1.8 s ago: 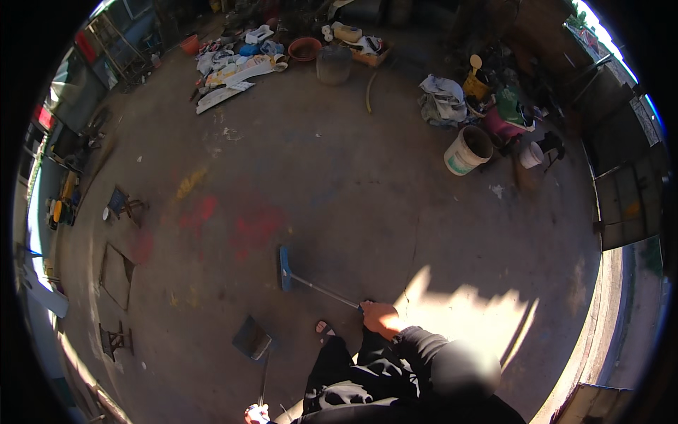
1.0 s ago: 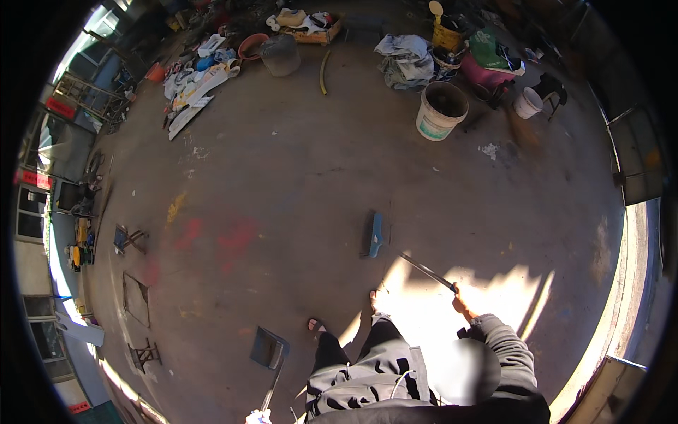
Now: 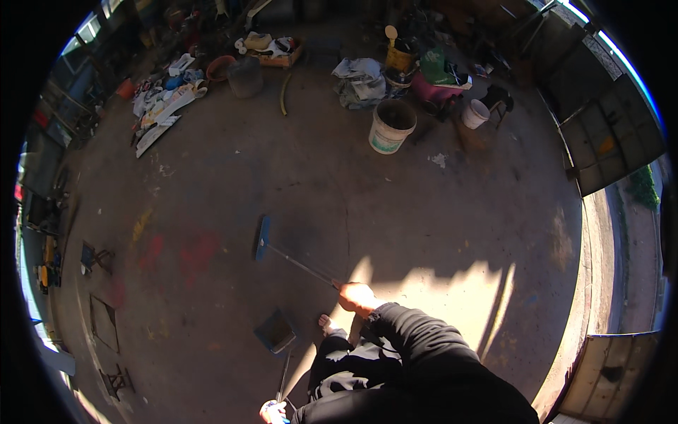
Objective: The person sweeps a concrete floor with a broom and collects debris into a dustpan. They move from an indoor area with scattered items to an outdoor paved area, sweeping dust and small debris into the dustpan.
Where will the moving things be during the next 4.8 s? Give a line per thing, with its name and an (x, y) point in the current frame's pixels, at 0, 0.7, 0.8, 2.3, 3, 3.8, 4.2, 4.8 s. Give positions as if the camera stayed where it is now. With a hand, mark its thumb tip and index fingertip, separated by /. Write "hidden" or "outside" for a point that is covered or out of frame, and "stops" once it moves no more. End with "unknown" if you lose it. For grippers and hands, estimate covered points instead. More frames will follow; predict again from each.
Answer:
blue broom with metal handle: (264, 240) (375, 238) (385, 236) (350, 242) (487, 222) (425, 272) (438, 278) (522, 241)
long-handled dustpan: (275, 332) (304, 337) (308, 333) (359, 333) (408, 287) (432, 324) (431, 340) (463, 312)
left hand: (281, 402)/(273, 401) (315, 407)/(308, 407) (316, 405)/(309, 404) (372, 388)/(369, 389) (412, 359)/(412, 361) (440, 386)/(441, 387) (443, 399)/(444, 399) (469, 372)/(473, 371)
right hand: (343, 290)/(343, 290) (438, 274)/(437, 276) (451, 273)/(449, 276) (407, 265)/(408, 269) (527, 258)/(525, 259) (476, 287)/(475, 290) (475, 286)/(475, 288) (552, 268)/(550, 269)

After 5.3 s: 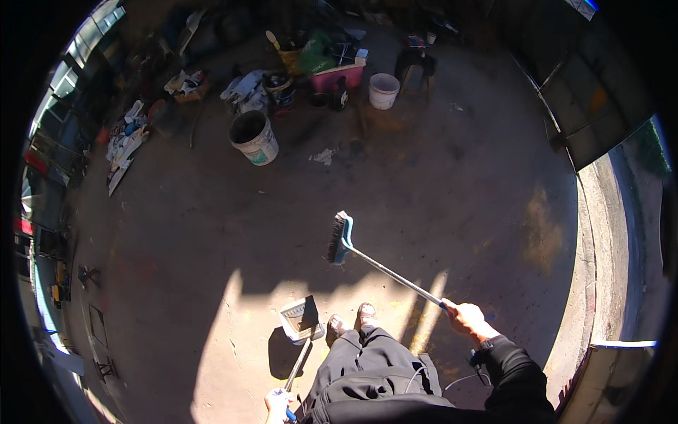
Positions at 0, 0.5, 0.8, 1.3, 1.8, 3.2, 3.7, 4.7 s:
blue broom with metal handle: (343, 241) (234, 285) (298, 266) (408, 238) (266, 271) (432, 212) (326, 296) (488, 220)
long-handled dustpan: (302, 320) (295, 342) (290, 345) (294, 335) (303, 325) (352, 284) (349, 342) (392, 308)
left hand: (288, 392)/(287, 393) (286, 408)/(284, 405) (285, 412)/(287, 413) (285, 397)/(286, 400) (290, 392)/(293, 394) (325, 369)/(324, 369) (333, 395)/(337, 397) (375, 383)/(377, 385)
right hand: (448, 312)/(444, 303) (294, 304)/(297, 307) (369, 296)/(371, 299) (470, 298)/(469, 293) (352, 293)/(359, 299) (503, 283)/(501, 279) (398, 302)/(401, 304) (533, 255)/(533, 260)

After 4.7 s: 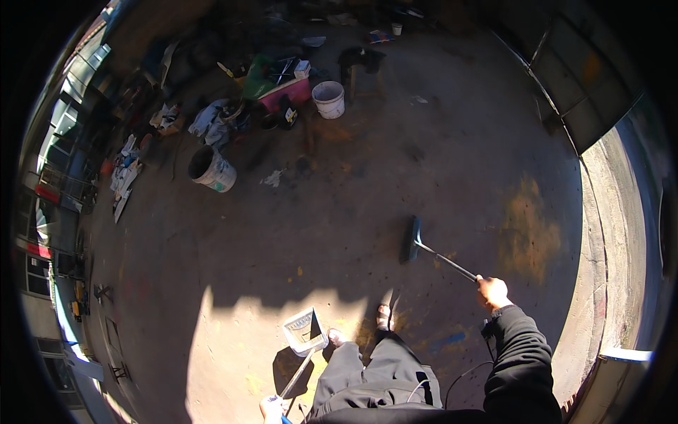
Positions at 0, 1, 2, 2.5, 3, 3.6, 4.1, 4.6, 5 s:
blue broom with metal handle: (414, 240) (275, 252) (341, 254) (308, 298) (429, 234) (430, 228) (340, 319) (433, 263) (500, 216)
long-handled dustpan: (305, 332) (312, 348) (309, 324) (319, 352) (351, 349) (367, 313) (380, 359) (403, 355) (422, 307)
left hand: (279, 398)/(279, 399) (289, 406)/(289, 408) (295, 387)/(293, 389) (304, 391)/(303, 393) (328, 394)/(328, 396) (368, 401)/(361, 402) (380, 419)/(377, 420) (395, 415)/(397, 418) (418, 393)/(415, 393)
right hand: (478, 282)/(481, 287) (331, 272)/(332, 273) (428, 314)/(430, 311) (359, 314)/(360, 314) (494, 268)/(496, 271) (516, 279)/(512, 276) (420, 317)/(419, 315) (501, 274)/(499, 276) (556, 254)/(554, 250)

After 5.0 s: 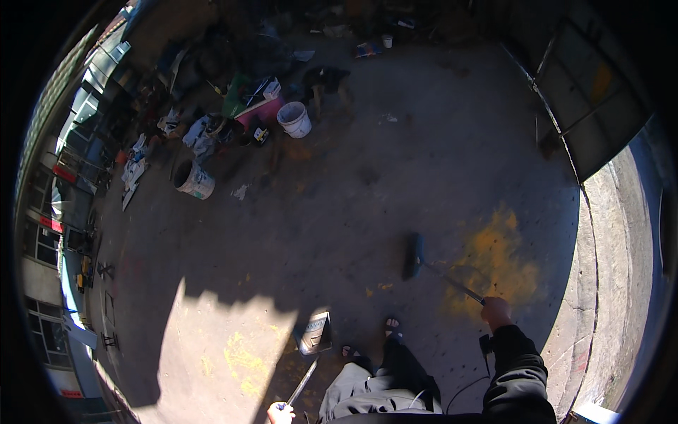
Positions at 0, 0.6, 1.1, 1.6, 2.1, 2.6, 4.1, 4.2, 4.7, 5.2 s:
blue broom with metal handle: (416, 257) (323, 292) (286, 360) (411, 264) (400, 263) (266, 348) (325, 321) (339, 311) (445, 226) (370, 245)
long-handled dustpan: (315, 333) (323, 351) (330, 382) (346, 373) (337, 352) (329, 380) (336, 367) (338, 362) (364, 318) (366, 313)
left hand: (289, 406)/(285, 405) (311, 413)/(309, 414) outside outside (344, 421)/(343, 422) outside (340, 422)/(336, 420) (344, 423)/(340, 421) (359, 390)/(353, 389) (373, 391)/(367, 391)
right hand: (486, 312)/(486, 307) (412, 337)/(415, 334) (341, 359)/(347, 361) (491, 301)/(489, 294) (507, 313)/(502, 301) (347, 340)/(364, 341) (392, 307)/(403, 311) (403, 297)/(411, 301) (528, 263)/(524, 255) (479, 276)/(473, 266)

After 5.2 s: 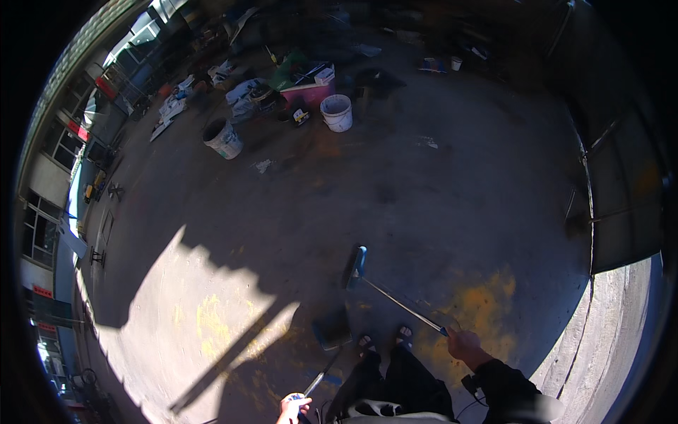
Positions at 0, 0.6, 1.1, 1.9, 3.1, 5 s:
blue broom with metal handle: (358, 269) (298, 279) (441, 268) (344, 241) (356, 320) (451, 319)
long-handled dustpan: (332, 330) (313, 373) (318, 344) (328, 333) (355, 356) (358, 351)
left hand: (308, 401)/(304, 398) outside (296, 400)/(292, 396) (311, 413)/(308, 409) (324, 418)/(325, 417) (332, 421)/(327, 420)
right hand: (448, 340)/(447, 327) (355, 302)/(359, 306) (486, 342)/(489, 331) (387, 277)/(389, 279) (432, 362)/(428, 353) (507, 350)/(507, 349)

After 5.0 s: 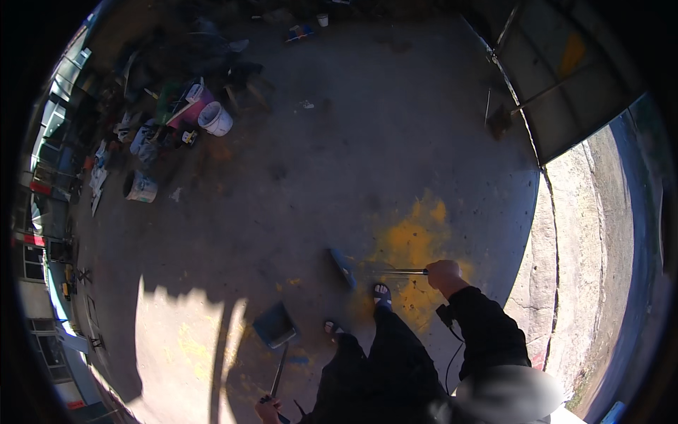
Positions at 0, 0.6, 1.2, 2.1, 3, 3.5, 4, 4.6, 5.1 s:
blue broom with metal handle: (342, 269) (349, 203) (367, 206) (443, 184) (409, 215) (384, 240) (352, 249) (318, 279) (357, 226)
long-handled dustpan: (275, 326) (289, 317) (304, 301) (321, 304) (328, 285) (330, 271) (321, 277) (305, 294) (299, 297)
left hand: (276, 398)/(271, 398) (290, 392)/(283, 393) (287, 385)/(282, 384) (300, 391)/(294, 388) (302, 341)/(299, 336) (308, 305)/(307, 302) (306, 325)/(303, 321) (299, 335)/(296, 334) (289, 350)/(285, 346)
right hand: (427, 283)/(429, 282) (457, 253)/(454, 246) (425, 292)/(429, 293) (453, 241)/(452, 237) (453, 313)/(457, 290) (404, 325)/(409, 317) (436, 332)/(433, 308) (382, 327)/(381, 322) (408, 297)/(409, 286)

